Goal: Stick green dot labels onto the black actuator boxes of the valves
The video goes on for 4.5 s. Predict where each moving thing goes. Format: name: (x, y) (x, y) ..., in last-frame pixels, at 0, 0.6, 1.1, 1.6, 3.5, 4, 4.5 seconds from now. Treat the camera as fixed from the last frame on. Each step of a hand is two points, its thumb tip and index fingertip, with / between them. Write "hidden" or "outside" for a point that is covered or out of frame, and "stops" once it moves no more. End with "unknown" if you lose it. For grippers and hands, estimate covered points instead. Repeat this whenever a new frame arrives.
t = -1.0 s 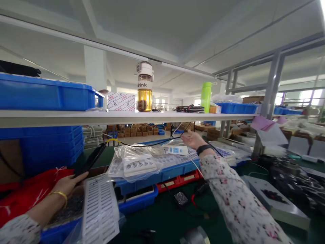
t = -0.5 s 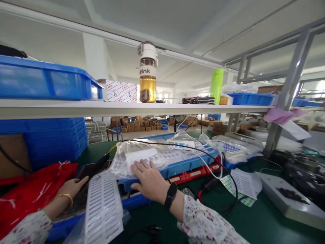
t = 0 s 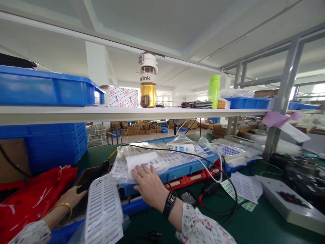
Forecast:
right hand: (134, 188)/(132, 171) (147, 173)/(144, 176) (151, 180)/(153, 181) (155, 178)/(155, 181) outside outside unknown

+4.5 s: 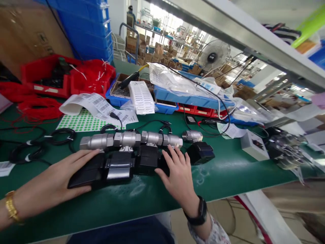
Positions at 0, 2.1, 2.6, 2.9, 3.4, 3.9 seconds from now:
sheet of green dot labels: (84, 122) hidden (9, 62) (42, 72) (116, 125) (110, 182)
steel valve with black actuator: (173, 152) hidden hidden (189, 150) stops
steel valve with black actuator: (122, 159) (132, 157) stops
steel valve with black actuator: (90, 163) (101, 164) stops

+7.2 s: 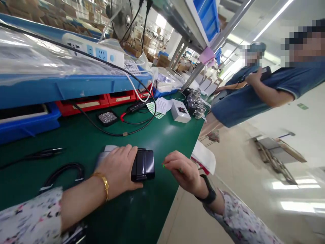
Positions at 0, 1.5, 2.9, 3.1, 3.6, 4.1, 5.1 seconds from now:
small steel valve with black actuator: (133, 163) (134, 165) (134, 154) (125, 143) (122, 141) stops
single green dot label: (164, 165) hidden (144, 146) (144, 146) (130, 130) hidden hidden
left hand: (140, 182)/(137, 156) (138, 182)/(137, 155) (135, 166)/(129, 144) (123, 152)/(118, 140) (122, 152)/(115, 129) (122, 154)/(114, 130) (122, 155)/(114, 132)
right hand: (171, 169)/(165, 170) (149, 160)/(145, 161) (143, 169)/(147, 138) (145, 141)/(144, 137) (133, 129)/(128, 130) (131, 131)/(128, 131) (134, 128)/(132, 133)

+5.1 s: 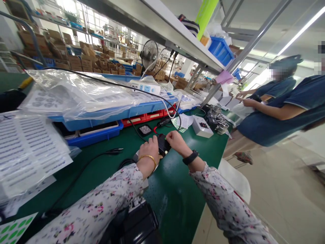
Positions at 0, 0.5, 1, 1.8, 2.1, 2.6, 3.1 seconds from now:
small steel valve with black actuator: (159, 147) (160, 147) (160, 147) (164, 154) stops
steel valve with black actuator: hidden hidden hidden (151, 211) (151, 219) (157, 220) (164, 206)
left hand: (160, 158)/(155, 140) (160, 157)/(155, 140) (160, 157)/(156, 139) (161, 151)/(155, 134) outside/(109, 221) outside/(129, 234) outside/(157, 234)
right hand: (169, 138)/(167, 141) (169, 139)/(167, 142) (168, 140)/(167, 141) outside/(149, 230) outside outside/(163, 213) (174, 233)/(168, 198)

